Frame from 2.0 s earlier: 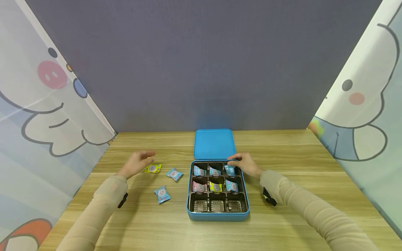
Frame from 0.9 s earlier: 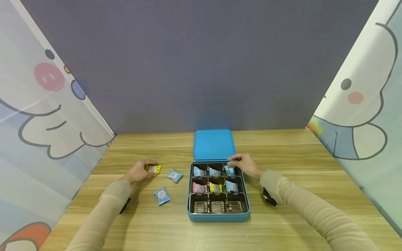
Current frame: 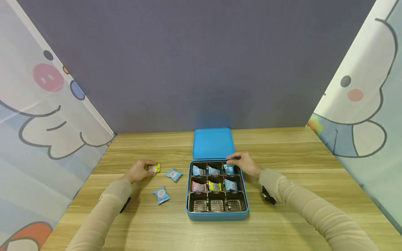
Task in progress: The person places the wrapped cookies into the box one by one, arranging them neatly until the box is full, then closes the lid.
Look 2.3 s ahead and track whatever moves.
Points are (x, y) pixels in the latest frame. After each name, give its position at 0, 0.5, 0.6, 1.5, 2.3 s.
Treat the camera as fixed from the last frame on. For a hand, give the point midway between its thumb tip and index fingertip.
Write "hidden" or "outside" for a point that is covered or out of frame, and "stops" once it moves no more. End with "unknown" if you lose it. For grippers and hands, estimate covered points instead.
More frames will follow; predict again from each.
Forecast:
yellow wrapped cookie: (154, 169) (158, 166) (160, 166) (168, 165) (177, 165)
left hand: (153, 171) (156, 169) (158, 169) (167, 168) (177, 169)

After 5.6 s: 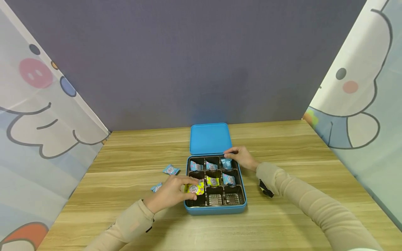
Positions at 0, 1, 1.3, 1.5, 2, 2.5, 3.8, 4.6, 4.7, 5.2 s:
yellow wrapped cookie: (195, 189) (196, 195) (196, 196) (196, 196) (196, 196) (197, 196) (197, 196) (197, 197) (197, 197) (197, 201)

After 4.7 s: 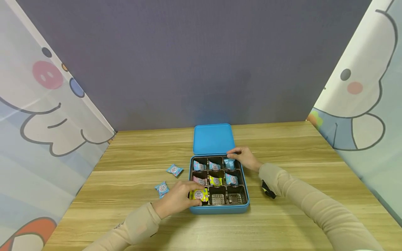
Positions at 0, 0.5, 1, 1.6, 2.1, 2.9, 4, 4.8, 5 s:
left hand: (203, 200) (203, 199) (201, 198) (195, 194) (188, 188) (175, 179) (165, 177) (162, 190) (162, 191)

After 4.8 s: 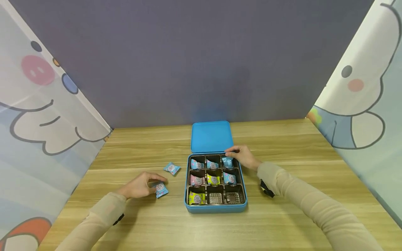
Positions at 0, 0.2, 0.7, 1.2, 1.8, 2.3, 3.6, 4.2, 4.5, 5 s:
blue wrapped cookie: (161, 190) (162, 189) (164, 187) (164, 187) (165, 186) (166, 184) (191, 173) (203, 180) (205, 182) (211, 186)
left hand: (159, 189) (159, 190) (160, 191) (160, 191) (161, 191) (163, 187) (189, 177) (201, 183) (204, 186) (211, 190)

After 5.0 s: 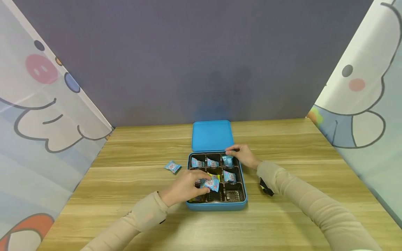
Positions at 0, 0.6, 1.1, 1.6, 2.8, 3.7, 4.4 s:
blue wrapped cookie: (211, 184) (214, 188) (214, 190) (215, 192) (215, 196) stops
left hand: (211, 188) (214, 192) (216, 194) (218, 195) (217, 193) (205, 186) (171, 161)

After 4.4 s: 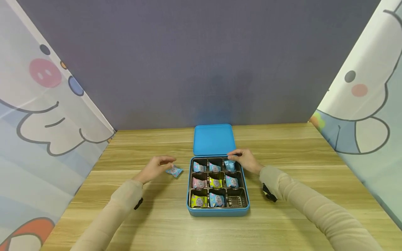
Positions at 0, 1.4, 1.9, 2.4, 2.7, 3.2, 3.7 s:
blue wrapped cookie: (175, 171) (177, 170) (176, 169) (178, 168) (179, 167) (179, 164) (190, 168)
left hand: (172, 165) (175, 173) (175, 173) (176, 172) (177, 170) (178, 167) (189, 172)

